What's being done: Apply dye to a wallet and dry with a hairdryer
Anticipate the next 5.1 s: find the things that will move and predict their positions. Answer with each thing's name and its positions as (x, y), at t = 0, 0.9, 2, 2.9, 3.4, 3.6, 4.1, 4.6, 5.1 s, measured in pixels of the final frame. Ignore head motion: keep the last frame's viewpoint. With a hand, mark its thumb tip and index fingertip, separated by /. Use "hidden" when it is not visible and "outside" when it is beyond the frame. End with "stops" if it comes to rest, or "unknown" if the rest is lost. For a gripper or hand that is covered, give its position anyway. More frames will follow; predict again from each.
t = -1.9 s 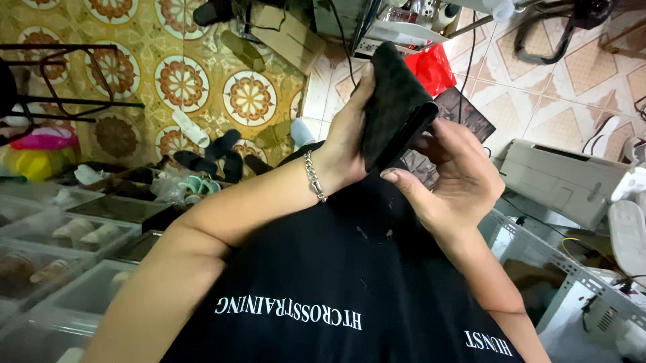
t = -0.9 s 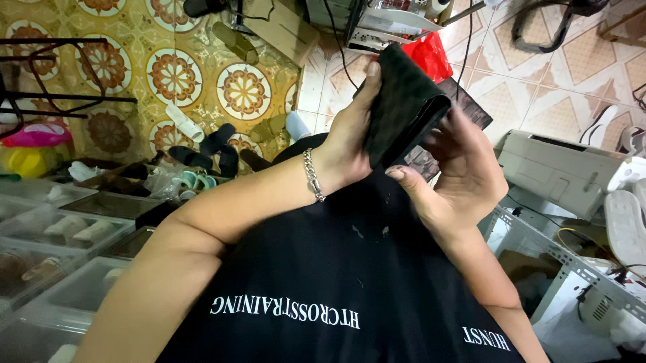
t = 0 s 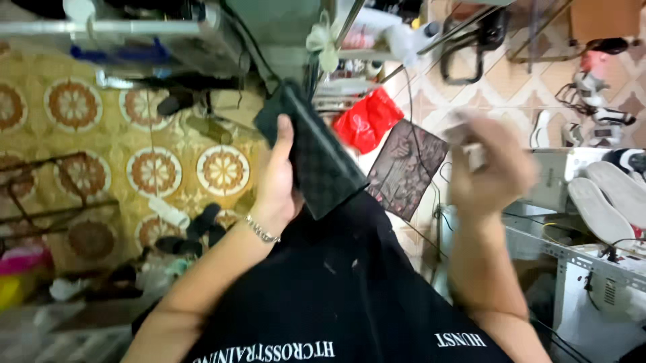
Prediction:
black checkered leather wallet: (313, 151) (277, 148) (387, 69) (370, 80) (360, 89) (360, 94) (361, 103) stops
thin blue paintbrush: hidden hidden hidden (536, 135) (501, 141) (495, 144) (488, 145) (491, 145) (496, 154)
left hand: (284, 119)/(306, 118) (300, 163)/(288, 136) (397, 69)/(401, 40) (370, 88)/(376, 51) (365, 102)/(367, 56) (366, 106)/(365, 60) (363, 113)/(368, 71) (362, 119)/(363, 74) (356, 114)/(365, 75)
right hand: (465, 130)/(459, 118) outside/(634, 17) outside (552, 137)/(577, 101) (501, 140)/(514, 146) (492, 142)/(508, 152) (482, 146)/(501, 154) (493, 143)/(504, 149) (514, 151)/(509, 160)

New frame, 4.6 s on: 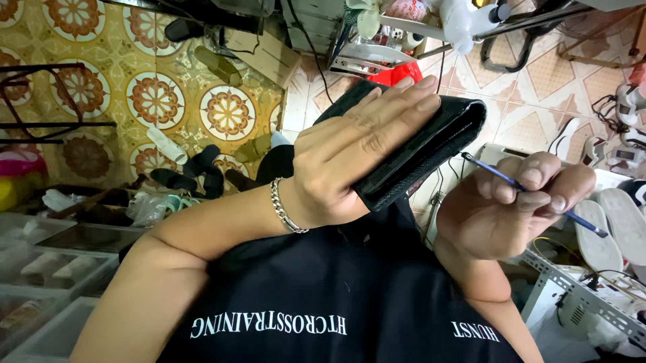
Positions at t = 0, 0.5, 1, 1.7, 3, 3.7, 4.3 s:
black checkered leather wallet: (409, 141) (411, 144) (411, 147) (411, 147) (408, 147) (395, 132) (390, 128)
thin blue paintbrush: (535, 195) (534, 198) (537, 198) (531, 199) (545, 201) (567, 197) (567, 210)
left hand: (410, 162)/(425, 103) (405, 154)/(426, 105) (398, 154)/(430, 106) (397, 156)/(426, 108) (389, 157)/(424, 108) (416, 161)/(424, 111) (406, 168)/(432, 120)
right hand: (539, 194)/(547, 202) (556, 202)/(546, 209) (558, 204)/(552, 207) (548, 192)/(528, 186) (555, 207)/(565, 215) (582, 206)/(583, 199) (584, 218)/(580, 212)

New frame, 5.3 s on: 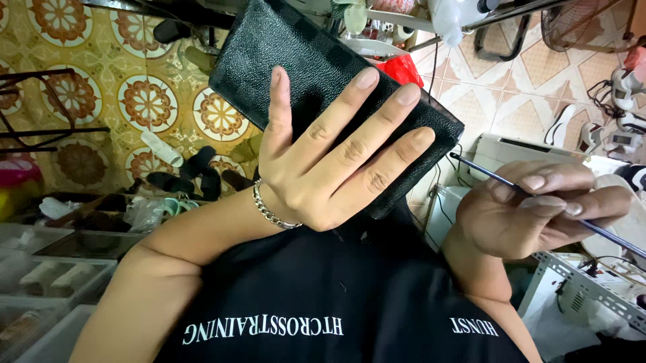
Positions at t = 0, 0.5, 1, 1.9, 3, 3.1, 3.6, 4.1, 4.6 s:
black checkered leather wallet: (338, 103) (343, 101) (343, 101) (374, 123) (390, 118) (392, 116) (399, 116) (389, 108) (371, 102)
thin blue paintbrush: (553, 207) (553, 204) (554, 205) (639, 135) hidden hidden (612, 146) (577, 183) (565, 197)
left hand: (417, 143)/(432, 127) (418, 139)/(432, 125) (416, 146)/(433, 128) (392, 135)/(402, 95) (408, 119)/(414, 81) (416, 124)/(417, 81) (416, 125)/(433, 86) (401, 143)/(444, 102) (428, 122)/(446, 107)
right hand: (562, 200)/(569, 207) (559, 196)/(565, 205) (553, 194)/(565, 206) outside outside outside (643, 167)/outside (601, 190)/(631, 172) (584, 195)/(587, 203)

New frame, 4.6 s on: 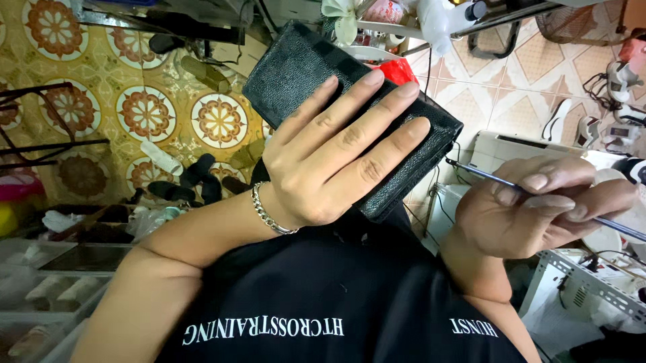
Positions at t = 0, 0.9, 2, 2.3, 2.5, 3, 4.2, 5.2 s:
black checkered leather wallet: (353, 119) (351, 118) (371, 133) (381, 127) (379, 126) (377, 129) (380, 138) (350, 133)
thin blue paintbrush: (550, 201) (545, 204) (564, 194) (538, 190) (512, 188) (512, 185) (526, 174) (580, 12)
left hand: (409, 137)/(425, 123) (405, 136)/(423, 122) (387, 142)/(408, 104) (383, 118)/(398, 90) (372, 114)/(395, 89) (375, 117)/(392, 93) (388, 129)/(397, 99) (369, 128)/(374, 97)
right hand: (568, 198)/(572, 206) (558, 199)/(563, 210) (586, 207)/(630, 180) (548, 187)/(551, 201) (509, 176)/(518, 192) (508, 171)/(515, 186) (535, 173)/(558, 154) outside

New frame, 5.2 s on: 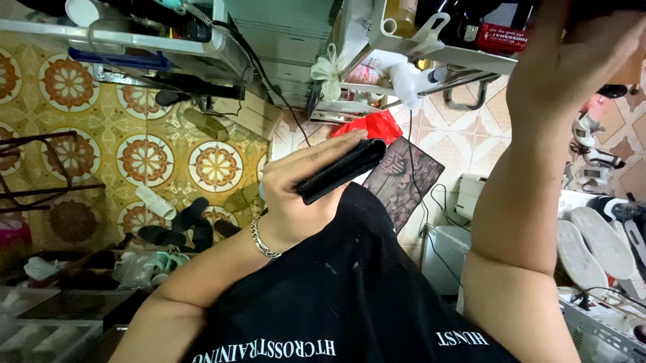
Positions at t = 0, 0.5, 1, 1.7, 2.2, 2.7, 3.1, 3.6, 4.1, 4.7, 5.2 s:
black checkered leather wallet: (340, 169) (343, 166) (358, 163) (369, 175) (362, 177) (361, 180) (365, 183) (367, 190) (366, 189) (365, 188) (358, 176)
thin blue paintbrush: (511, 79) outside (597, 95) (516, 203) (510, 197) (511, 196) (519, 191) (524, 189) (518, 190) (520, 190) (514, 166)
left hand: (356, 165)/(359, 141) (367, 169)/(361, 139) (384, 169)/(383, 139) (372, 170)/(387, 147) (359, 174)/(380, 149) (362, 174)/(380, 153) (362, 177)/(384, 158) (369, 186)/(386, 164) (369, 178)/(385, 161) (374, 182)/(382, 159) (377, 186)/(385, 161)
right hand: outside outside (633, 92)/(630, 97) (526, 198)/(521, 200) (516, 195)/(538, 172) (519, 195)/(537, 172) (524, 190)/(549, 169) (548, 196)/(560, 165) (531, 191)/(556, 170) (529, 191)/(564, 176) (518, 160)/(540, 151)

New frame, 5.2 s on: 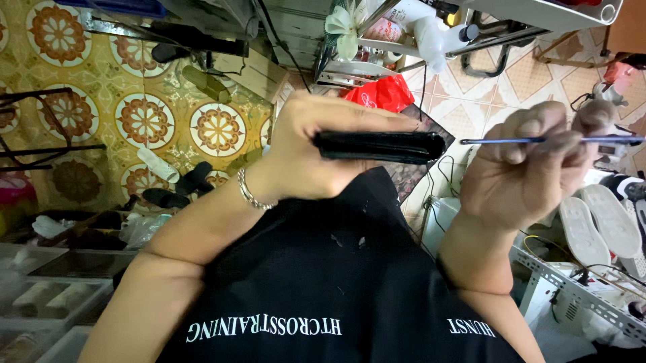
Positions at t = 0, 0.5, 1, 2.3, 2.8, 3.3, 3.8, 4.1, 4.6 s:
black checkered leather wallet: (378, 146) (374, 143) (373, 145) (374, 148) (392, 141) (391, 141) (362, 118) (358, 109) (362, 107)
thin blue paintbrush: (552, 140) (532, 129) (533, 130) (542, 137) (561, 179) (535, 207) (564, 194) (551, 185) (485, 232)
left hand: (399, 159)/(413, 130) (393, 169)/(404, 135) (393, 172)/(403, 138) (398, 167)/(405, 136) (405, 146)/(418, 110) (404, 142)/(416, 107) (378, 138)/(399, 99) (377, 137)/(401, 93) (374, 125)/(400, 86)
right hand: (558, 133)/(586, 124) (528, 122)/(546, 120) (521, 121)/(541, 121) (547, 137)/(565, 112) (575, 188)/(604, 164) (551, 214)/(559, 203) (577, 184)/(589, 186) (557, 159)/(568, 172) (425, 161)/(450, 149)

